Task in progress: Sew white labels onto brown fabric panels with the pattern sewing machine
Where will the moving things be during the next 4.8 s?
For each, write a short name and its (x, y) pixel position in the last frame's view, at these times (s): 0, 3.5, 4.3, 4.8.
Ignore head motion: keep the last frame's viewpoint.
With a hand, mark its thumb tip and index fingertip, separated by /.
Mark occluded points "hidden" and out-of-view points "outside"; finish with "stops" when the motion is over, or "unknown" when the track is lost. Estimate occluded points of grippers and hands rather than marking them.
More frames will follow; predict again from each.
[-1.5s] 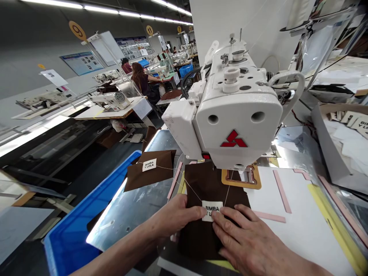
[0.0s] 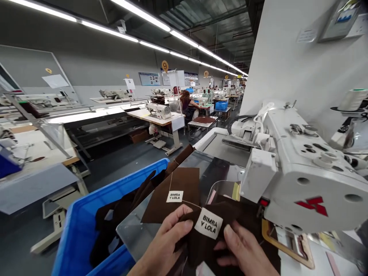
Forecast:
brown fabric panel with sewn label: (216, 234) hidden (216, 176) (216, 176)
thin white backing sheet: hidden hidden outside (266, 250)
right hand: (229, 221)/(217, 220) outside outside outside/(290, 263)

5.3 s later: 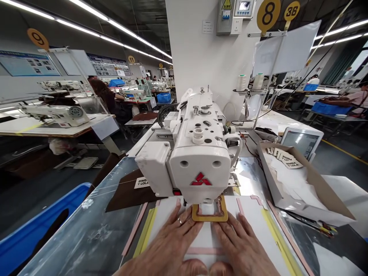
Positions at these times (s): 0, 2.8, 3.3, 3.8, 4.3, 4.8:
plain brown fabric panel: hidden outside outside outside (212, 256) (212, 237)
right hand: (210, 264)/(213, 225) outside unknown

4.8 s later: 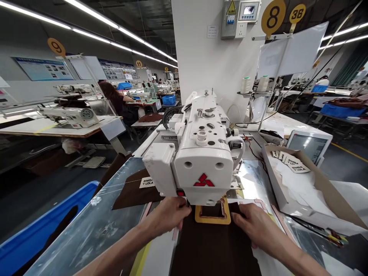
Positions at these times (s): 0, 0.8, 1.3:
left hand: (192, 214)/(181, 226) (191, 207)/(183, 219) (195, 242)/(199, 214)
right hand: (235, 217)/(246, 228) (235, 208)/(242, 219) (233, 245)/(225, 226)

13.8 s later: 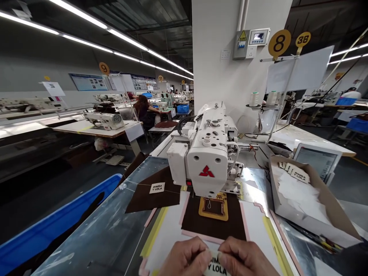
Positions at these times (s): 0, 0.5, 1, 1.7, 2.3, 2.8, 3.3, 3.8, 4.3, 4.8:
white BIMBA Y LOLA label: (217, 264) (222, 252) (226, 241) (227, 237) (214, 219) (215, 210) (217, 204) (217, 206) (216, 206) (213, 207)

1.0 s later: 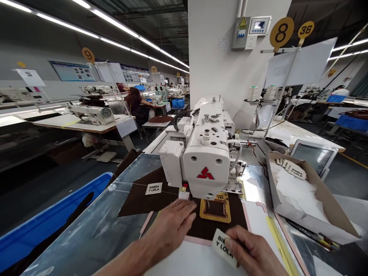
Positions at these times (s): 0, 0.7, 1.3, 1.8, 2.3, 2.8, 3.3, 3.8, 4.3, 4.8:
white BIMBA Y LOLA label: (225, 247) (226, 242) (213, 224) (213, 213) (215, 206) (215, 207) (214, 207) (211, 209) (210, 208) (207, 207)
right hand: (225, 239)/(226, 253) (226, 234)/(229, 249) (217, 210)/(218, 225) (216, 202)/(222, 218) (218, 200)/(223, 210) (221, 200)/(225, 208) (221, 205)/(216, 208) (216, 208)/(209, 208) (217, 209)/(212, 211) (213, 221)/(208, 214)

